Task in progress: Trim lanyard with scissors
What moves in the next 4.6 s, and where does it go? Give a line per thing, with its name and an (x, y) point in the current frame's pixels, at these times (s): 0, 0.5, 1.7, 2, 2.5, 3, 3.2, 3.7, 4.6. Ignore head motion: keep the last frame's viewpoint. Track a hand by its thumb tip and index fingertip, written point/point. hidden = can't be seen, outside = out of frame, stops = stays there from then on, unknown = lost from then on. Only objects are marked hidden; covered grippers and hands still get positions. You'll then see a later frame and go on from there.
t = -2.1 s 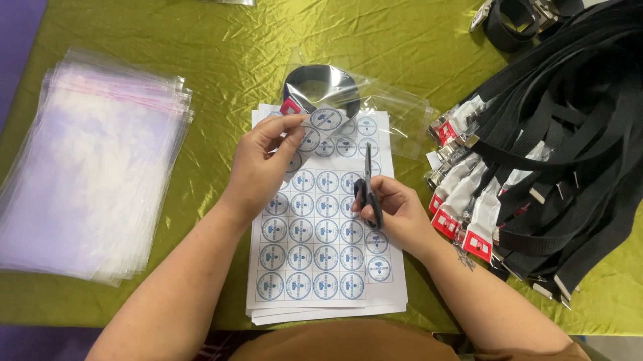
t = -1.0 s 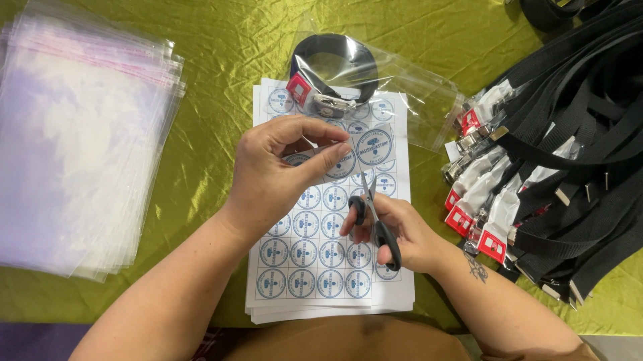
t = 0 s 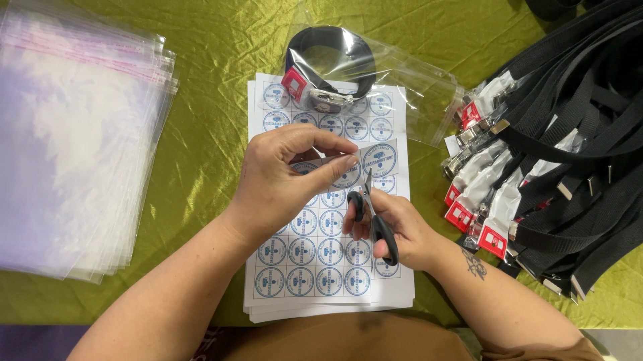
black-handled scissors: (372, 212) (370, 209) (365, 199) (369, 200) (365, 198) (364, 201) (364, 201) (363, 200) (367, 189)
strip of round blue logo labels: (332, 171) (330, 170) (330, 166) (332, 174) (329, 178) (325, 180) (325, 179) (326, 178) (313, 189)
single round blue logo label: (379, 160) (378, 157) (377, 151) (382, 160) (374, 160) (370, 162) (370, 162) (371, 162) (355, 164)
left hand: (354, 159)/(353, 152) (352, 157)/(350, 151) (350, 154)/(348, 147) (357, 166)/(356, 157) (340, 169)/(360, 145) (337, 176)/(374, 152) (336, 176)/(373, 151) (332, 179)/(374, 151) (344, 157)/(356, 143)
right hand: (381, 251)/(351, 221) (376, 246)/(352, 221) (359, 220)/(359, 221) (360, 222)/(358, 219) (356, 219)/(358, 219) (354, 220)/(359, 220) (353, 220)/(360, 221) (354, 220)/(360, 219) (371, 194)/(377, 167)

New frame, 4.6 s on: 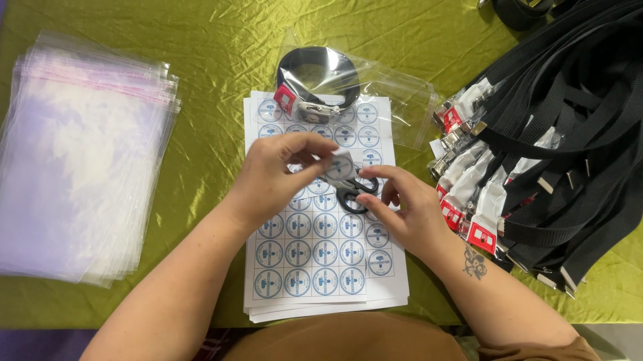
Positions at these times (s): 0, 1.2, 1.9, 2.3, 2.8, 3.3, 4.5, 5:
single round blue logo label: (339, 166) (378, 100) (337, 118) (329, 117) (324, 119) (312, 117) hidden hidden
clear bag with coiled black belt: (320, 83) (326, 81) (335, 101) (339, 104) (341, 104) (342, 105) (337, 112) (333, 112)
left hand: (328, 160)/(338, 147) (306, 115)/(294, 73) (314, 127)/(306, 92) (332, 145)/(308, 88) (336, 144)/(305, 85) (335, 145)/(305, 85) (312, 104)/(290, 84) (288, 93)/(286, 100)
right hand: (357, 194)/(361, 170) (387, 105)/(382, 96) (357, 117)/(338, 113) (355, 115)/(333, 117) (362, 118)/(339, 116) (355, 124)/(329, 116) (424, 109)/(425, 100) (386, 102)/(384, 99)

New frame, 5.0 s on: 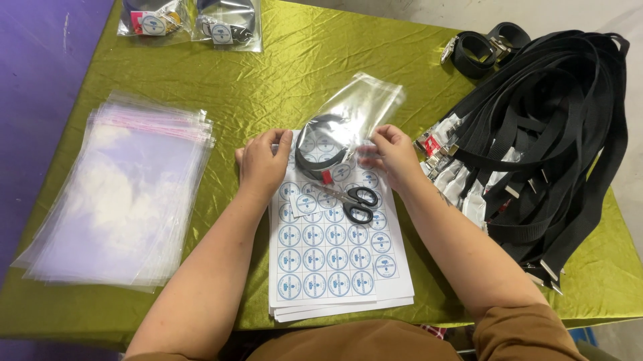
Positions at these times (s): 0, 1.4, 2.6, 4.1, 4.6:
clear bag with coiled black belt: (328, 145) (314, 146) (311, 151) (310, 158) (332, 122)
left hand: (291, 132)/(288, 138) (273, 127)/(271, 127) (267, 122)/(261, 115) (269, 131)/(273, 133) (288, 137)/(294, 119)
right hand: (370, 136)/(369, 134) (367, 132)/(372, 129) (368, 129)/(379, 125) (339, 164)/(353, 132) (366, 131)/(362, 128)

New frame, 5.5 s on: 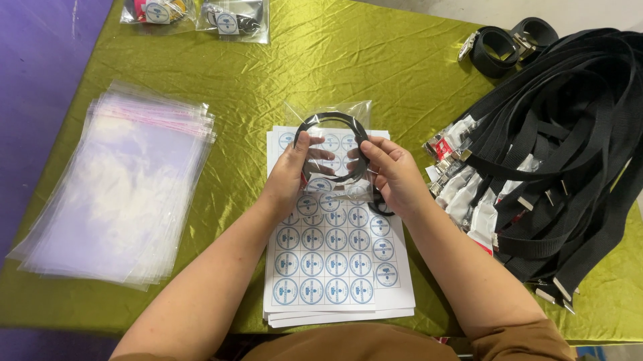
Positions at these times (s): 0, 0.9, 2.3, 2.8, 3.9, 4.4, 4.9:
single round blue logo label: (320, 186) (326, 164) (336, 150) (328, 154) (173, 17) outside outside
clear bag with coiled black belt: (333, 148) (336, 134) (347, 123) (345, 124) outside outside outside
left hand: (302, 130)/(328, 140) (325, 148)/(316, 138) (311, 131)/(320, 137) (322, 146)/(307, 131) (153, 7)/outside outside outside
right hand: (362, 144)/(357, 140) (361, 141)/(359, 134) (373, 135)/(370, 130) (363, 138)/(369, 127) (310, 191)/(307, 164) (312, 203)/(309, 181) (314, 194)/(312, 172)

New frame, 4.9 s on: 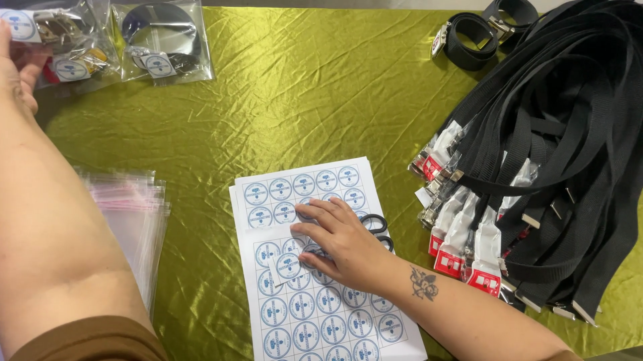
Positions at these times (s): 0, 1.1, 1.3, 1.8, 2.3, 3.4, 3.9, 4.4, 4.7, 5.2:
single round blue logo label: (20, 25) (145, 40) hidden hidden hidden (98, 39) stops
clear bag with coiled black belt: (50, 20) (158, 28) (169, 23) (116, 48) stops
long black belt with metal buckle: hidden hidden hidden hidden hidden (430, 199) (433, 200) (324, 225) (321, 195) (313, 213)
left hand: (6, 24)/(18, 32) outside (148, 15)/outside (154, 20)/(151, 6) (307, 151)/(310, 139) (236, 167)/(247, 175) (223, 160)/(244, 180) (331, 220)/(316, 215) (210, 158)/(223, 182) (321, 214)/(318, 210)
right hand: (300, 258)/(294, 231) (299, 259)/(293, 232) (299, 259)/(293, 232) (299, 249)/(293, 225) (300, 187)/(300, 164) (343, 197)/(340, 191) (347, 195)/(347, 195) (329, 222)/(330, 219) (346, 197)/(350, 197) (327, 214)/(335, 210)

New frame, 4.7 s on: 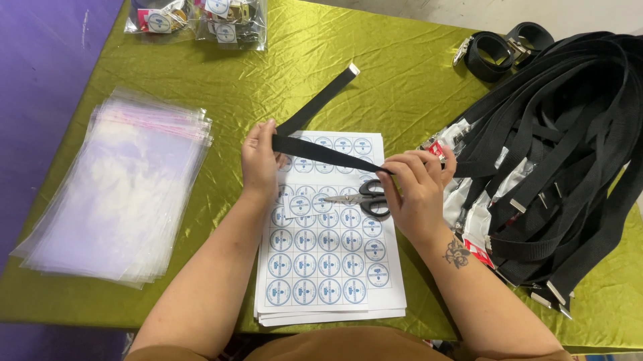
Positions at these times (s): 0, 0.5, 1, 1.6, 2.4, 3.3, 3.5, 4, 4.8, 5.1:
long black belt with metal buckle: (357, 163) (346, 181) (312, 145) (240, 112) (207, 105) (216, 96) (214, 96) (218, 96) stops
left hand: (271, 117)/(277, 139) (353, 182)/(350, 179) (310, 134)/(308, 130) (266, 127)/(271, 131) (351, 169)/(345, 141) (335, 168)/(338, 163) (332, 165)/(337, 161) (333, 166)/(338, 161) (330, 170)/(335, 167) (329, 170)/(335, 168)
right hand: (378, 168)/(382, 169) (358, 182)/(365, 180) (380, 165)/(390, 165) (366, 182)/(387, 185) (362, 180)/(365, 171) (395, 156)/(386, 145) (389, 162)/(380, 147) (377, 168)/(376, 149) (397, 146)/(386, 121) (408, 143)/(391, 134)

